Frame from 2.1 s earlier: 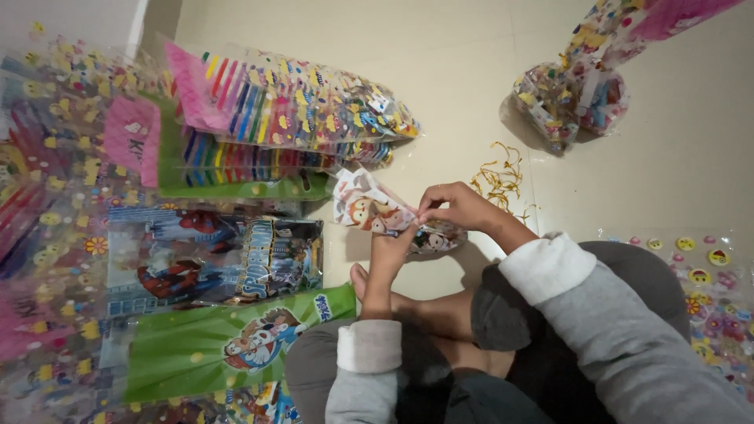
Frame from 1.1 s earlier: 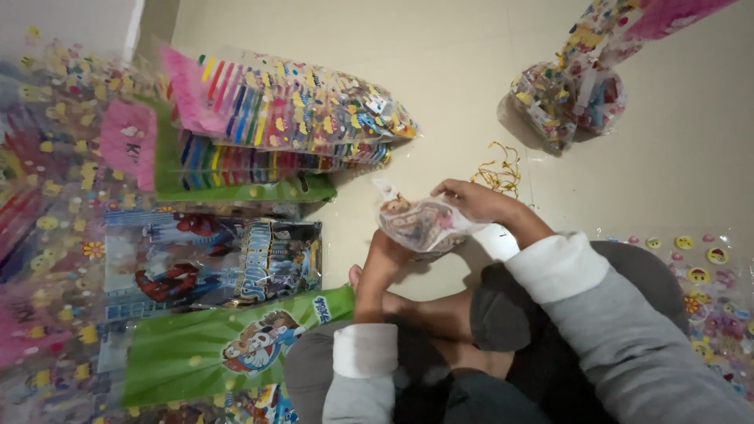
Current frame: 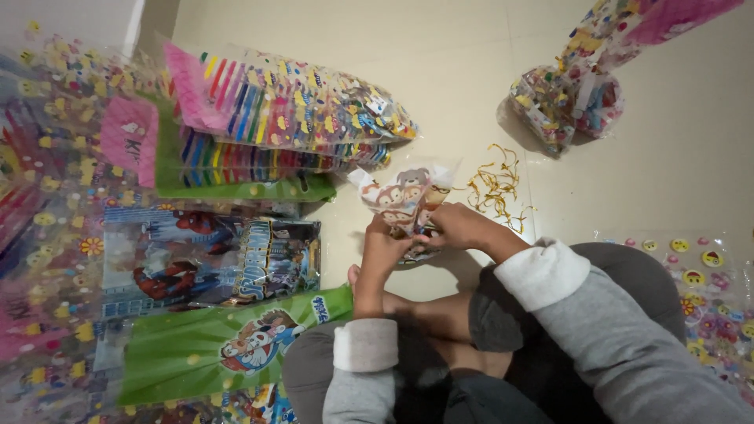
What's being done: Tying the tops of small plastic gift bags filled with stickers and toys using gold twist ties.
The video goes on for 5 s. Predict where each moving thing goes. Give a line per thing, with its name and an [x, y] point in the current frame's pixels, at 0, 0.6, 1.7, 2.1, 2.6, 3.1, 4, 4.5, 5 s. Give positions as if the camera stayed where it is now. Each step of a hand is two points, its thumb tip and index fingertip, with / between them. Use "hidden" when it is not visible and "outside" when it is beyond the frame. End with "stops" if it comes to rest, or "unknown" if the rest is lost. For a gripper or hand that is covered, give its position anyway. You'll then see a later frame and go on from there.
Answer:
Disney Tsum Tsum gift bag: [408, 214] [415, 224] [399, 220] [534, 133] [640, 145] [618, 140] stops
Spider-Man gift bag: [214, 260] [214, 260] [214, 260] [214, 260] [214, 260] [214, 260] [214, 260] [197, 271] [206, 249]
left hand: [434, 246]/[409, 221] [397, 232]/[396, 223] [370, 227]/[363, 207] [364, 225]/[360, 206] [362, 224]/[360, 207] [333, 234]/[326, 214] [204, 293]/[174, 320] [209, 284]/[188, 305] [230, 252]/[219, 256]
right hand: [426, 247]/[440, 233] [422, 224]/[425, 198] [430, 257]/[433, 236] [527, 180]/[530, 178] [647, 142]/[651, 127] [651, 121]/[659, 109] [500, 182]/[489, 174] [491, 181]/[483, 172] [507, 170]/[503, 167]

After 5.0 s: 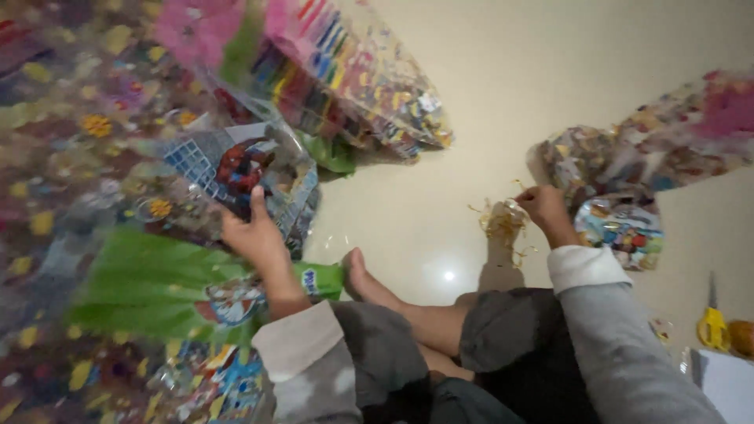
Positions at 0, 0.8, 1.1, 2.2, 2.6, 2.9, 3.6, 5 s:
Spider-Man gift bag: [250, 177] [460, 207] [466, 190] [448, 187] [438, 201] [436, 197] [440, 213] [429, 210]
gold twist tie: [515, 203] [513, 225] [505, 204] [471, 229] [467, 227] [507, 204] [494, 216] [505, 219]
left hand: [258, 190]/[242, 189] [416, 212]/[411, 206] [420, 205]/[410, 202] [444, 228]/[416, 184] [414, 208]/[403, 195] [391, 201]/[385, 196] [395, 207]/[391, 197] [439, 219]/[424, 197]
right hand: [521, 204]/[518, 200] [503, 224]/[496, 220] [499, 205]/[494, 201] [466, 221]/[460, 219] [467, 218]/[461, 215] [504, 190]/[497, 191] [492, 209]/[487, 213] [494, 208]/[487, 211]

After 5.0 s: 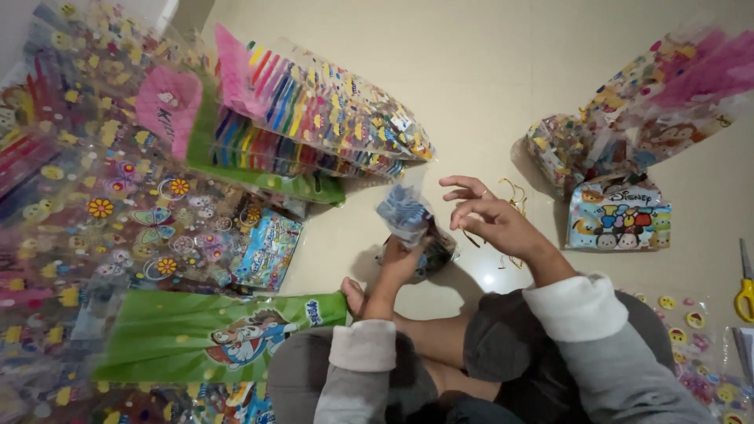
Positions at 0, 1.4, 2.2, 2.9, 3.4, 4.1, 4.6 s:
Spider-Man gift bag: [413, 233] [425, 234] [429, 231] [419, 213] [425, 210] [425, 215] [426, 222]
gold twist tie: [468, 236] hidden hidden [445, 236] [446, 229] [449, 245] [454, 245]
left hand: [427, 240]/[412, 220] [423, 235]/[426, 242] [418, 236]/[419, 225] [430, 234]/[421, 223] [436, 238]/[409, 211] [441, 238]/[415, 206] [427, 239]/[418, 219]
right hand: [455, 227]/[450, 230] [432, 257]/[428, 253] [439, 238]/[438, 230] [441, 228]/[437, 228] [445, 226]/[445, 227] [448, 242]/[446, 246] [452, 240]/[447, 245]

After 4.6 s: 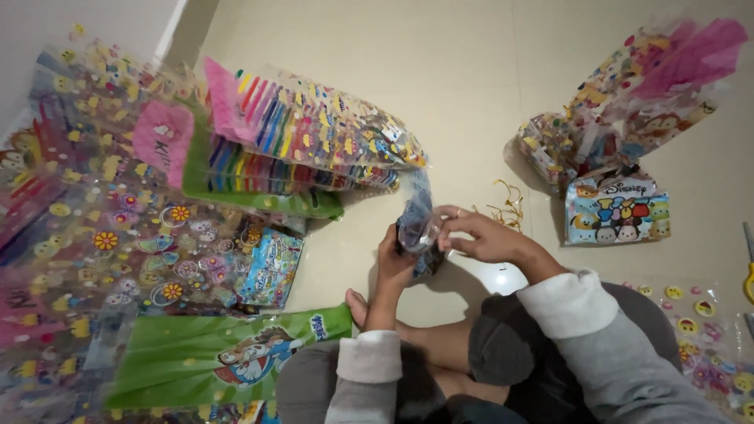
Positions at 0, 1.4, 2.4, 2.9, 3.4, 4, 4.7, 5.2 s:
Spider-Man gift bag: [418, 228] [433, 246] [444, 250] [430, 255] [418, 245] [429, 254] [424, 258] [425, 240]
gold twist tie: [447, 250] hidden hidden hidden [489, 189] hidden hidden hidden
left hand: [422, 245]/[412, 226] [455, 260]/[447, 248] [456, 261]/[447, 239] [466, 270]/[460, 250] [417, 244]/[422, 240] [397, 270]/[395, 248] [394, 259]/[399, 245] [425, 250]/[416, 242]
right hand: [443, 245]/[440, 250] [467, 240]/[451, 233] [500, 254]/[493, 251] [436, 251]/[429, 252] [489, 185]/[488, 180] [433, 228]/[445, 229] [432, 248]/[432, 244] [440, 254]/[439, 250]

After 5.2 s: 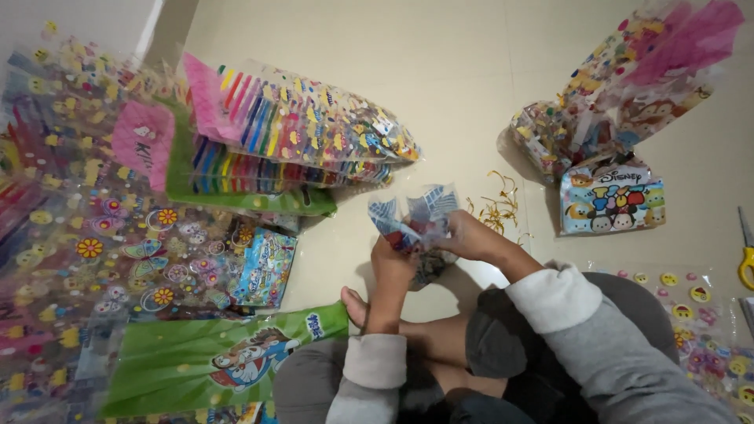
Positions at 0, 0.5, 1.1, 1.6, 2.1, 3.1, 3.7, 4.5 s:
Spider-Man gift bag: [418, 232] [421, 226] [394, 226] [390, 224] [381, 224] [384, 224] [380, 224] [401, 227]
gold twist tie: hidden hidden [419, 253] [414, 244] [406, 244] [409, 248] [407, 251] [416, 240]
left hand: [418, 242]/[409, 235] [409, 239]/[395, 238] [409, 250]/[393, 249] [408, 242]/[404, 257] [398, 232]/[404, 262] [404, 232]/[406, 258] [401, 231]/[409, 254] [416, 241]/[406, 232]
right hand: [433, 246]/[433, 241] [418, 255]/[425, 254] [410, 265]/[418, 255] [411, 252]/[421, 247] [408, 255]/[410, 245] [414, 242]/[416, 233] [405, 250]/[410, 244] [424, 233]/[424, 235]

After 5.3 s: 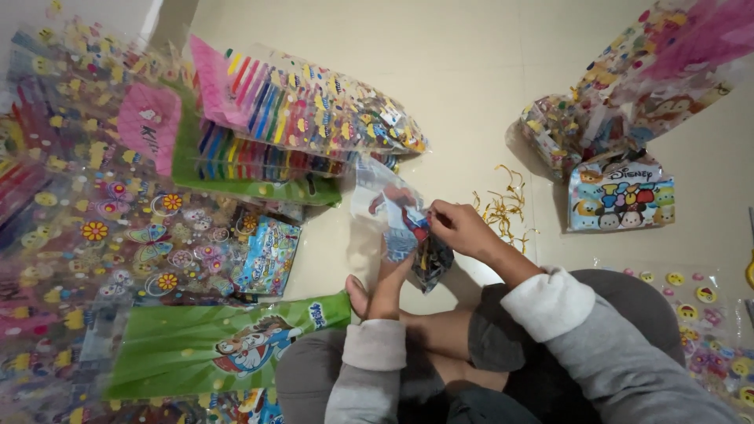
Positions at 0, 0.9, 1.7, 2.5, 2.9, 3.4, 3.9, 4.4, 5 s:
Spider-Man gift bag: [404, 224] [398, 225] [400, 220] [395, 237] [396, 238] [396, 224] [405, 241] [437, 263] [428, 246]
left hand: [358, 260]/[376, 235] [380, 232]/[393, 240] [426, 235]/[398, 221] [374, 271]/[356, 268] [372, 278]/[372, 263] [418, 228]/[409, 220] [396, 257]/[374, 253] [431, 257]/[439, 242] [429, 255]/[418, 241]
right hand: [433, 226]/[434, 225] [427, 230]/[423, 219] [425, 234]/[432, 232] [423, 225]/[428, 224] [427, 226]/[426, 226] [423, 228]/[426, 224] [432, 221]/[432, 225] [441, 223]/[446, 231] [465, 242]/[442, 216]

